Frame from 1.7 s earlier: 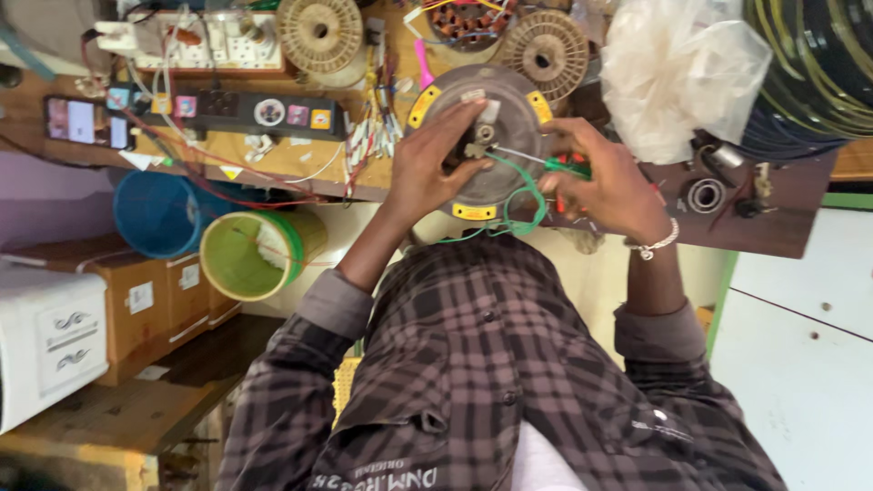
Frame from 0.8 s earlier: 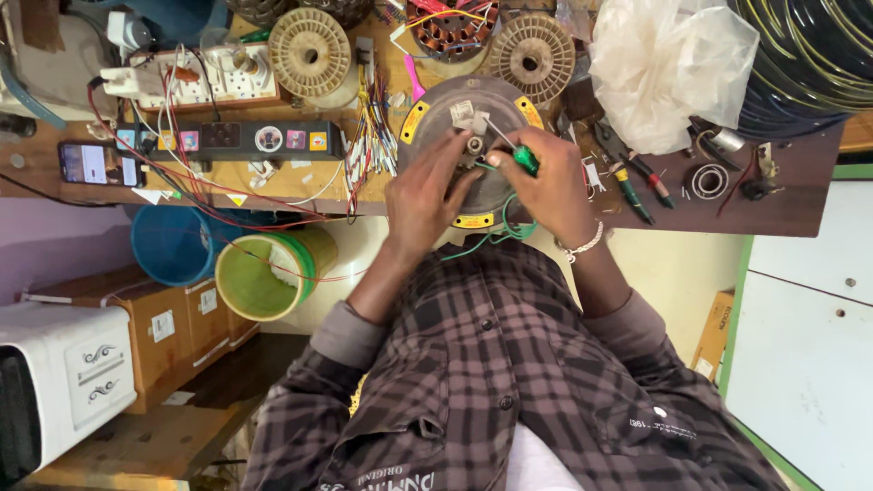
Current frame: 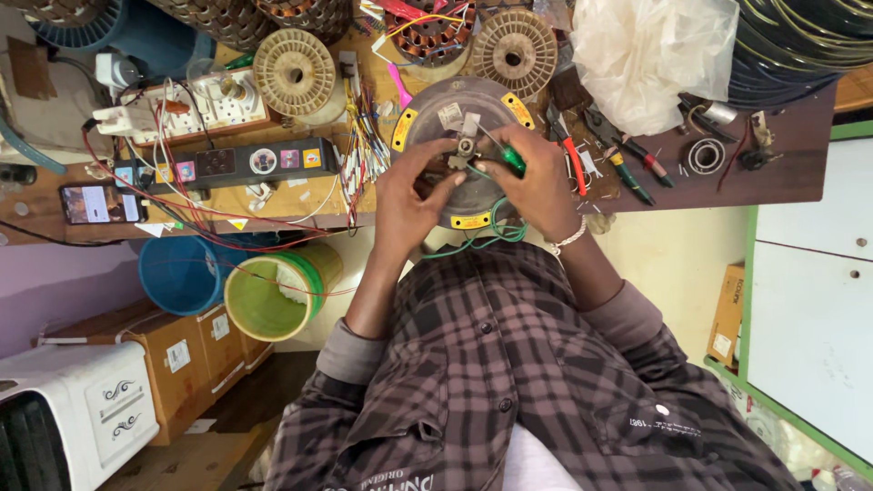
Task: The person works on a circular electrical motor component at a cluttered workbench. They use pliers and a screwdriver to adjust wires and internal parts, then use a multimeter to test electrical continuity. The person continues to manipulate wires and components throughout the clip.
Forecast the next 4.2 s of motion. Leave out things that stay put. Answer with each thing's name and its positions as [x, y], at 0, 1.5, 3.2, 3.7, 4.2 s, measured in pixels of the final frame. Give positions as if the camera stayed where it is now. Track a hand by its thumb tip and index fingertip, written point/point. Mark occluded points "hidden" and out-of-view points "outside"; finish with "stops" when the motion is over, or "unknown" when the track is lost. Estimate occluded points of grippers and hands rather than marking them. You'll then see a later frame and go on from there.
green wire: [499, 222] [519, 226] hidden hidden [771, 196]
small metal fitting: [458, 161] [481, 151] hidden [628, 205] [626, 206]
left hand: [461, 179]/[453, 143] [492, 161]/[477, 139] [627, 215]/[634, 198] [640, 220]/[639, 197] [639, 220]/[636, 196]
right hand: [478, 168]/[487, 146] [505, 146]/[517, 125] unknown

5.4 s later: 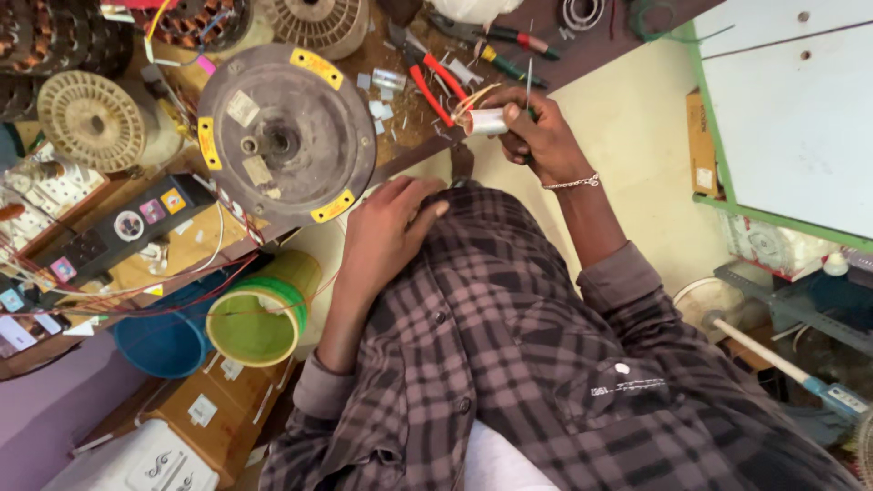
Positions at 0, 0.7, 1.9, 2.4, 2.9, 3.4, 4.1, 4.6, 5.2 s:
green-handled screwdriver: [527, 109] [585, 226] [476, 151] [402, 67] [394, 86] hidden hidden hidden hidden
small metal fitting: hidden hidden hidden hidden hidden hidden hidden [200, 377] [124, 201]
silver cylindrical capacitor with leads: [487, 121] [588, 202] hidden hidden hidden hidden hidden hidden hidden
red-handled hammer: [400, 8] [400, 8] [400, 8] [400, 8] [399, 7] outside [416, 135] outside [364, 14]
left hand: [445, 208]/[439, 184] [373, 264]/[370, 240] [231, 226]/[185, 198] [258, 165]/[225, 145] [251, 215]/[243, 204] [311, 299]/[313, 277] [396, 280]/[372, 244] [192, 370]/[199, 348] [91, 182]/[105, 172]
right hand: [512, 105]/[493, 112] [599, 207]/[591, 204] [459, 167]/[463, 136] [402, 76]/[391, 43] [376, 23]/outside [430, 42]/outside [363, 244]/[345, 217] [123, 70]/[102, 63] [285, 103]/[283, 91]

